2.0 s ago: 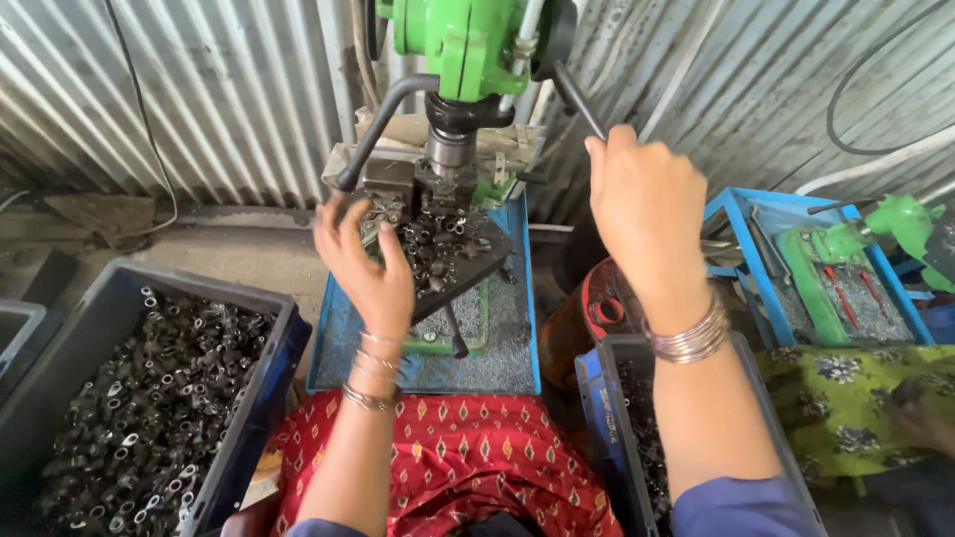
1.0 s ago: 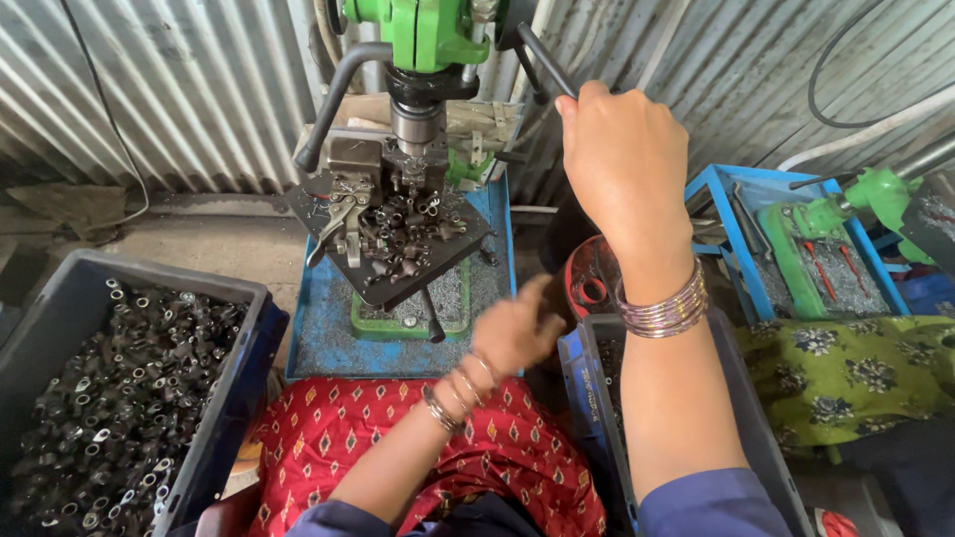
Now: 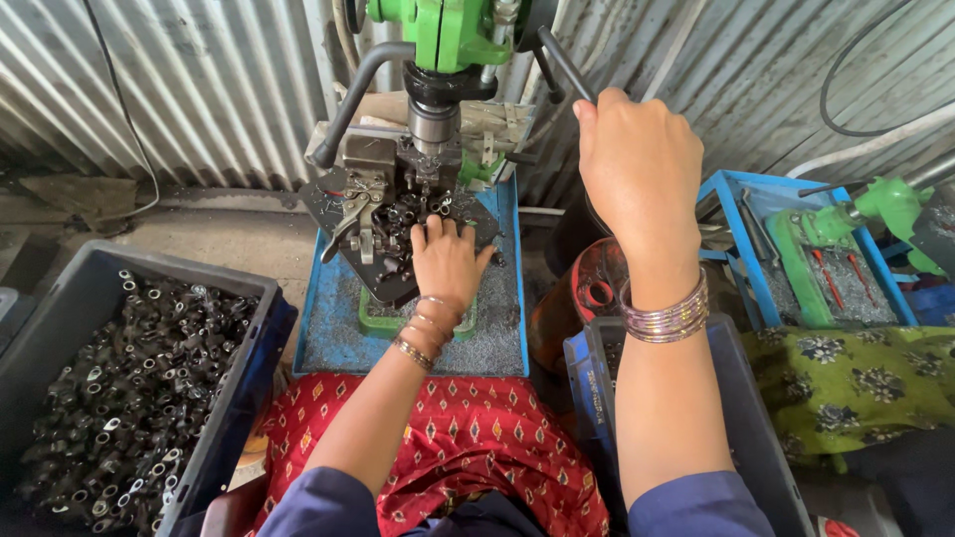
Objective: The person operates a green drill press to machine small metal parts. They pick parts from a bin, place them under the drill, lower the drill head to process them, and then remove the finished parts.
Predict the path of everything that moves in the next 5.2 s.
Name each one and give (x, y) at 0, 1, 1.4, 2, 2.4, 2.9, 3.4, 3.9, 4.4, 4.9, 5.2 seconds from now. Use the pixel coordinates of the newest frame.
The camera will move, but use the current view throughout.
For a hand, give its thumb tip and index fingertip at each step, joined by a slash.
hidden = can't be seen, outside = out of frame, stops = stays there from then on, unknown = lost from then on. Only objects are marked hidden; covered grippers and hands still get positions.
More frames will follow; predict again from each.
drill press feed lever: (579, 85) (595, 92) (598, 91) (606, 99) (597, 120) (582, 133) stops
metal toggle clamp: (355, 218) (355, 218) (355, 218) (375, 215) (386, 219) (389, 222) stops
small dark metal part: (443, 224) (430, 203) (430, 200) (435, 230) stops
left hand: (489, 249)/(464, 239) (422, 197)/(415, 183) (435, 194)/(412, 180) (353, 159)/(328, 131) (371, 150)/(363, 157) (374, 152)/(368, 148) (372, 154)/(368, 151) (367, 152)/(360, 162) stops
right hand: (580, 104)/(611, 130) (594, 112)/(627, 142) (598, 112)/(628, 141) (605, 119)/(639, 144) (595, 143)/(621, 162) (573, 150)/(591, 148) (571, 150)/(590, 149) stops

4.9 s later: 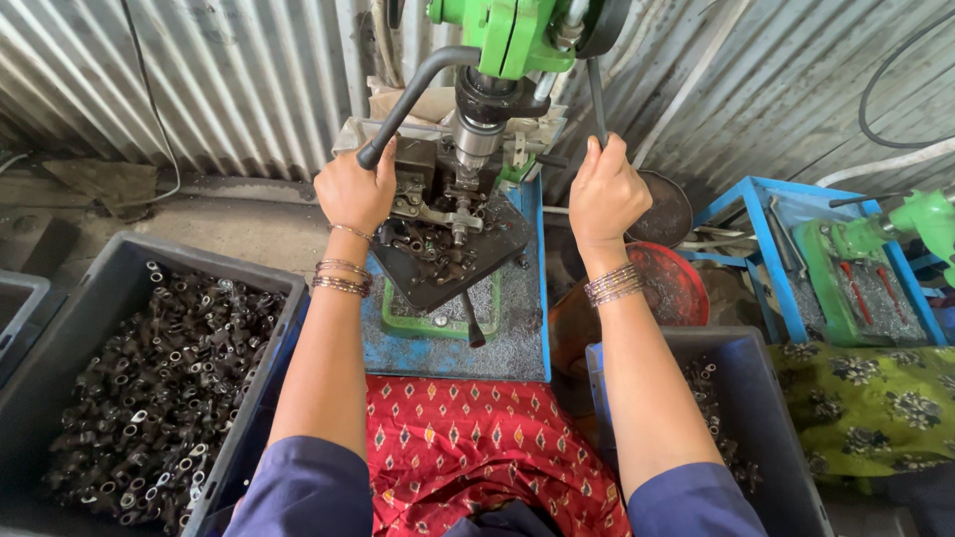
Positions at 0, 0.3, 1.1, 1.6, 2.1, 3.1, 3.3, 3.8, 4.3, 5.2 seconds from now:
drill press feed lever: (601, 124) (603, 124) (604, 123) (598, 115) (600, 127) (600, 103) (602, 102) (606, 103) stops
metal toggle clamp: (412, 207) (415, 209) (418, 210) (417, 211) (395, 207) stops
small dark metal part: (463, 215) (463, 215) (463, 215) (463, 215) (463, 215) (534, 243) (567, 277) hidden hidden hidden
small dark metal part: hidden hidden hidden hidden hidden hidden hidden (491, 208) (457, 193) (461, 189)
left hand: (396, 137)/(386, 147) (398, 136)/(388, 146) (399, 137)/(390, 150) (398, 141)/(391, 145) (378, 171)/(351, 157) (537, 254)/(527, 225) (566, 284)/(570, 253) (502, 231)/(504, 214) (440, 178)/(441, 170) (446, 167)/(435, 163)
right hand: (592, 137)/(610, 136) (593, 136)/(612, 135) (595, 133)/(613, 132) (588, 117)/(601, 116) (592, 148)/(609, 154) (595, 120)/(614, 141) (596, 120)/(614, 140) (603, 121)/(621, 141) stops

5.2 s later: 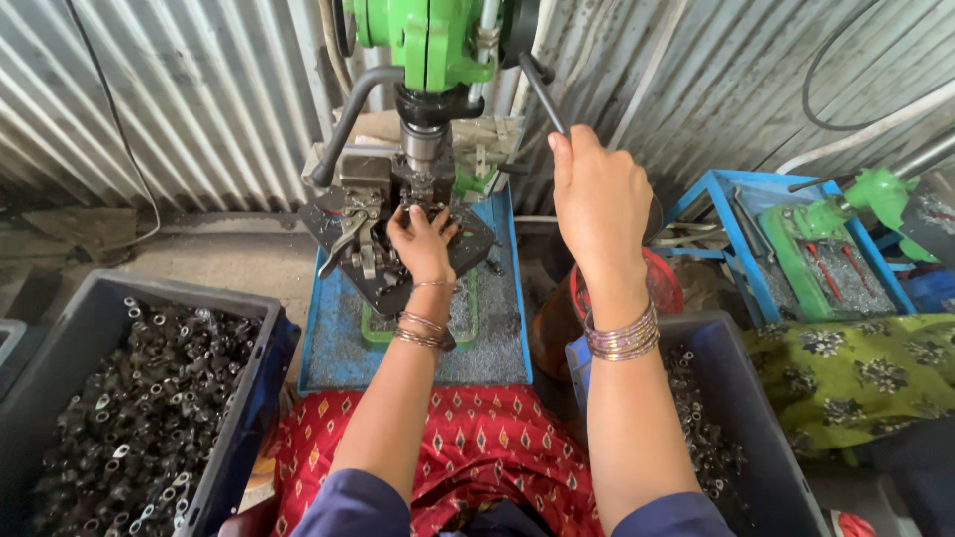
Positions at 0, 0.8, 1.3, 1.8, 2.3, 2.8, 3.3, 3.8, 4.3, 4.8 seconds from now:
drill press feed lever: (557, 118) (557, 121) (563, 122) (580, 131) (566, 143) stops
metal toggle clamp: (355, 233) (355, 233) (355, 235) (379, 232) (387, 236) stops
small dark metal part: (418, 215) (418, 217) (425, 241) stops
left hand: (409, 193)/(399, 189) (429, 216)/(402, 195) (348, 222)/(332, 199) (339, 185)/(335, 150) (378, 177)/(361, 196) (373, 180)/(366, 174) (370, 176)/(365, 171) (371, 176)/(367, 170) (373, 175)/(360, 198) (372, 178)/(359, 202)
right hand: (555, 135)/(575, 152) (557, 140)/(577, 157) (563, 143)/(582, 157) (579, 149)/(600, 164) (559, 157)/(576, 170) (558, 156)/(575, 164) (556, 154)/(574, 160) stops

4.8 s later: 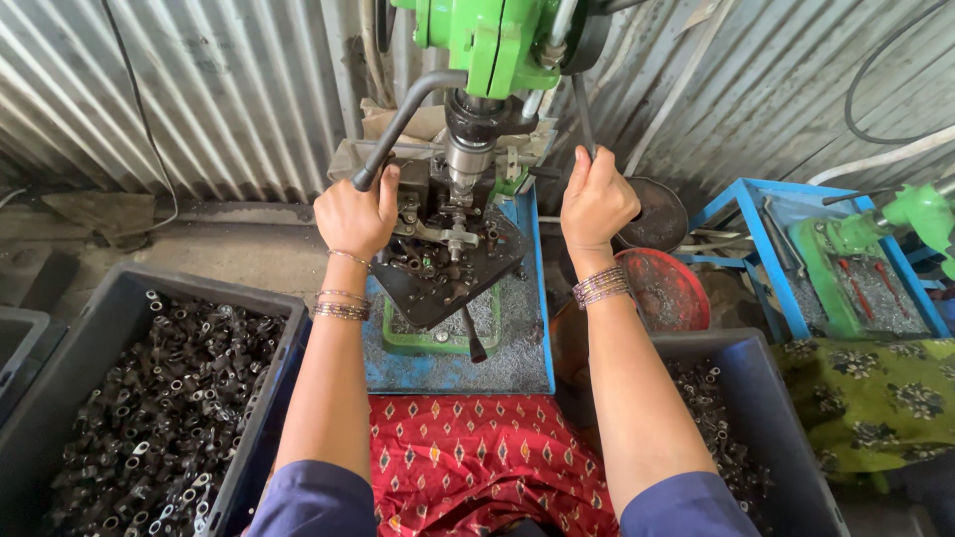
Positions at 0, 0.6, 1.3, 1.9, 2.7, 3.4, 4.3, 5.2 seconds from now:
metal toggle clamp: (409, 227) (403, 227) (374, 230) (374, 227) (374, 227) (374, 227) (374, 227) (406, 221)
small dark metal part: hidden hidden hidden hidden (419, 265) (442, 211) (451, 208) (460, 224)
left hand: (395, 166)/(380, 190) (388, 166)/(385, 157) (401, 219)/(367, 192) (445, 217)/(437, 205) (441, 284)/(434, 259) (434, 193)/(427, 196) (457, 224)/(441, 197) (400, 165)/(383, 145)
right hand: (580, 147)/(595, 151) (568, 134)/(582, 135) (592, 151)/(605, 128) (587, 143)/(599, 123) (581, 138)/(592, 118) (583, 144)/(594, 126) (590, 144)/(600, 125) (587, 162)/(600, 140)

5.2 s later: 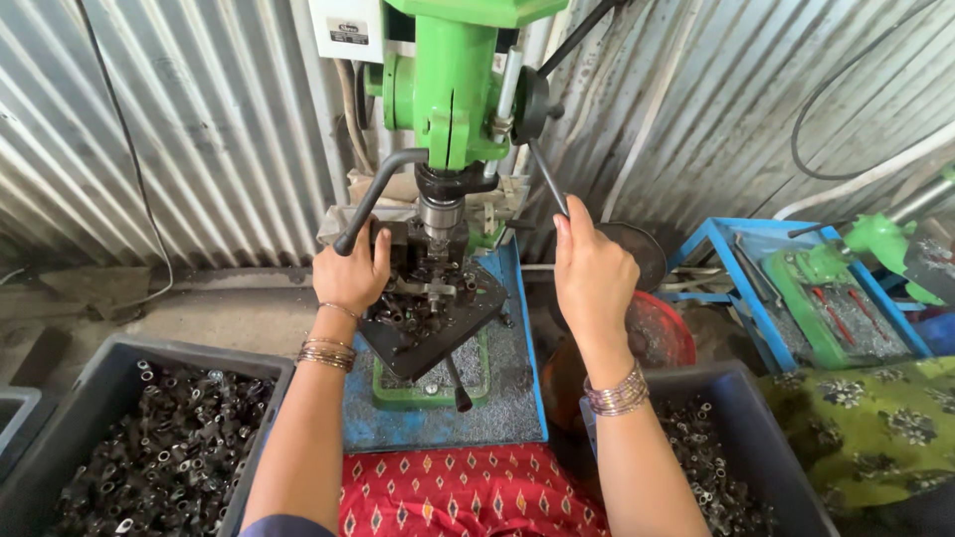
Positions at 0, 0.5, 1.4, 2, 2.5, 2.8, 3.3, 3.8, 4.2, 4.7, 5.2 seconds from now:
drill press feed lever: (561, 200) (555, 196) (566, 188) (565, 189) (561, 189) (561, 188) (563, 187) (559, 185) (554, 185) (560, 180) (549, 177)
metal toggle clamp: (394, 283) (397, 287) (408, 283) (407, 284) (404, 283) (404, 283) (407, 284) (404, 284) (404, 286) (366, 287) (360, 287)
left hand: (385, 231)/(369, 213) (385, 232)/(372, 215) (391, 224)/(382, 220) (388, 226)/(379, 222) (384, 226)/(378, 221) (384, 226)/(379, 217) (385, 227)/(378, 215) (382, 228)/(377, 217) (385, 230)/(373, 223) (411, 278)/(385, 251) (426, 269)/(437, 263)
right hand: (559, 220)/(569, 200) (552, 214)/(567, 191) (565, 203)/(579, 182) (561, 204)/(576, 182) (558, 203)/(571, 184) (558, 202)/(571, 185) (560, 202)/(575, 184) (555, 196)/(570, 179) (548, 195)/(562, 174) (562, 201)/(572, 183) (552, 196)/(561, 181)

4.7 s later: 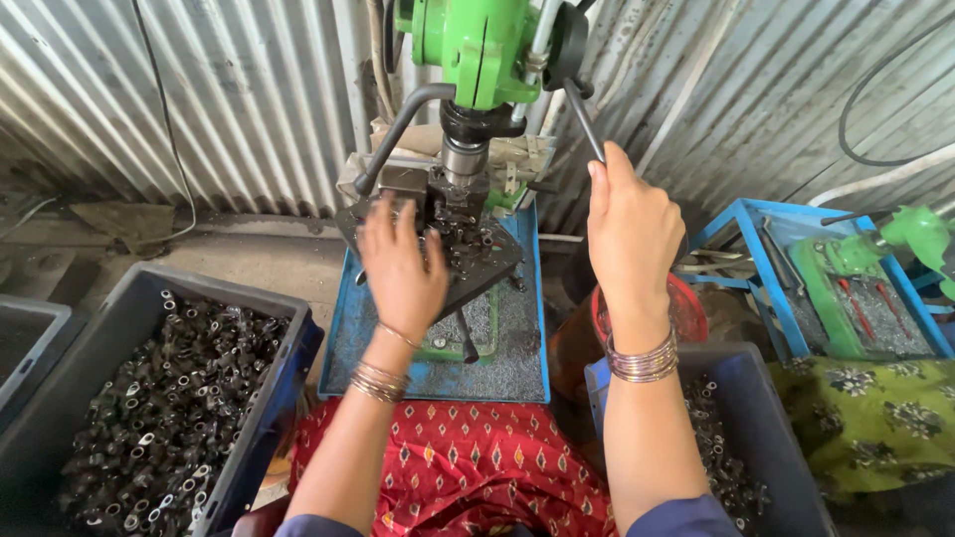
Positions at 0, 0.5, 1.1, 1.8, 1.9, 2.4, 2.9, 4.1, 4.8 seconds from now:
metal toggle clamp: (386, 242) (380, 241) (380, 241) (380, 241) (380, 241) (380, 241) (380, 241) (407, 238) (415, 241)
small dark metal part: (455, 233) (471, 244) hidden hidden hidden hidden hidden hidden hidden
small dark metal part: hidden hidden (465, 225) (492, 236) (472, 219) (451, 228) (451, 224) (458, 244) (458, 244)
left hand: (432, 236)/(408, 206) (447, 228)/(458, 224) (481, 241)/(476, 236) (496, 239)/(489, 226) (477, 224)/(478, 213) (437, 220)/(436, 215) (438, 210)/(436, 201) (397, 177)/(381, 164) (408, 179)/(405, 171)

